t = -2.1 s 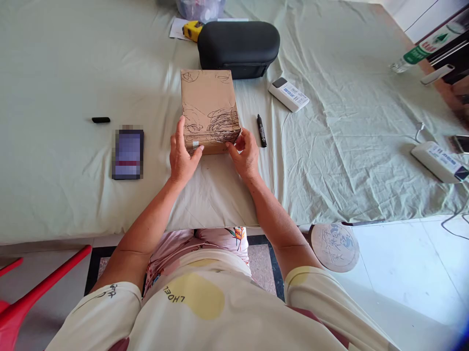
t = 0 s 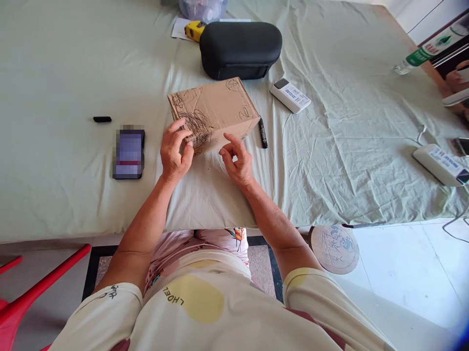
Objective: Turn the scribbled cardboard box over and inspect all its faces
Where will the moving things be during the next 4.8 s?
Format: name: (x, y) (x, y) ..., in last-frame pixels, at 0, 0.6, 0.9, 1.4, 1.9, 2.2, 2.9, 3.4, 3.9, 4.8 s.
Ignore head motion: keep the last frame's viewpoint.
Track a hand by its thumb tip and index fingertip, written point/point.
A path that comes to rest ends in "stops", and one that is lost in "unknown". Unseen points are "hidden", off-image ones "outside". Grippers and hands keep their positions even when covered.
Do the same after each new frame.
scribbled cardboard box: (214, 113) (227, 119) (223, 120) (213, 117) (206, 115) (205, 115) (200, 113) (203, 110) (203, 111) (202, 104)
left hand: (192, 142)/(192, 135) (207, 149)/(207, 146) (200, 144)/(201, 142) (184, 135)/(186, 132) (172, 131)/(173, 130) (167, 130)/(169, 128) (218, 156)/(207, 129) (210, 150)/(209, 135) (206, 148)/(205, 134) (196, 142)/(184, 123)
right hand: (222, 150)/(220, 135) (227, 142)/(222, 136) (251, 133)/(246, 122) (255, 128)/(248, 133) (234, 144)/(236, 144) (232, 147)/(235, 148) (210, 159)/(212, 164) (213, 158)/(205, 142) (233, 142)/(244, 118) (228, 143)/(232, 127)

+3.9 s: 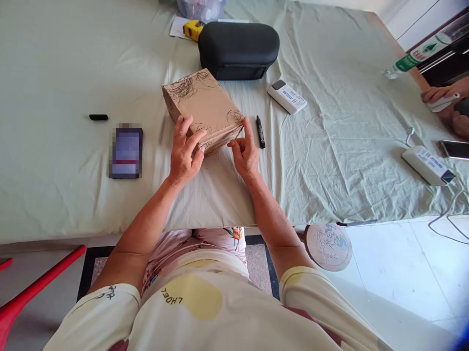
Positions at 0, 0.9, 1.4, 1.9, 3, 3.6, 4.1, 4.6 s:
scribbled cardboard box: (203, 110) (201, 103) (218, 100) (206, 102) (196, 101) (219, 106) (226, 114) (219, 119)
left hand: (205, 148)/(204, 133) (195, 141)/(183, 122) (199, 144)/(186, 129) (200, 144)/(184, 134) (209, 148)/(157, 118) (216, 155)/(178, 116) (206, 163)/(179, 110) (197, 150)/(171, 103)
right hand: (232, 141)/(243, 117) (227, 142)/(231, 127) (225, 142)/(242, 118) (214, 151)/(221, 129) (207, 159)/(205, 140) (219, 150)/(223, 123) (253, 132)/(274, 108) (256, 129)/(253, 123)

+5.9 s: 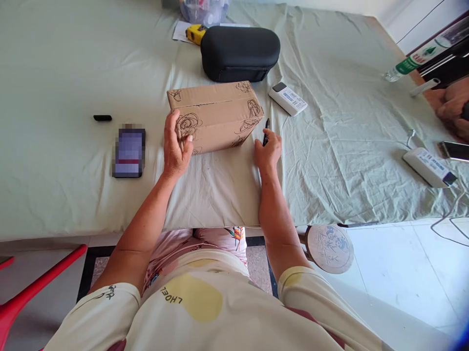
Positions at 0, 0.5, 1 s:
black marker pen: (266, 134) (282, 120) (199, 157)
left hand: (193, 139)/(179, 109) (205, 142)/(182, 109) (200, 142)/(180, 109)
right hand: (260, 138)/(262, 130) (273, 144)/(279, 120) (207, 170)/(200, 160)

